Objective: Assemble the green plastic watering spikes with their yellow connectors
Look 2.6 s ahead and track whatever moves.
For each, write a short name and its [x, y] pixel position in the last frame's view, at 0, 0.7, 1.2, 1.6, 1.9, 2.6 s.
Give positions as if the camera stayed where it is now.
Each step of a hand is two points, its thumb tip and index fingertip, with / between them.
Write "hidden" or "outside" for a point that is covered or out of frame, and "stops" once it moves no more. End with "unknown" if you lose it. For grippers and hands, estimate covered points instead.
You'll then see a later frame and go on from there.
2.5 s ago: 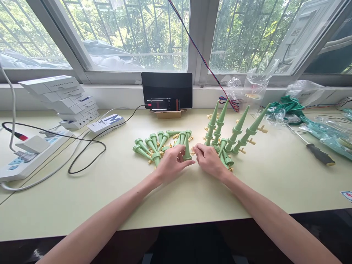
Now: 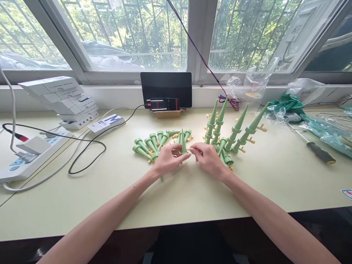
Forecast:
right hand: [192, 148]/[190, 155] [192, 148]/[197, 159] [191, 147]/[197, 158] [190, 145]/[196, 157] [191, 146]/[193, 154] [192, 149]/[195, 157]

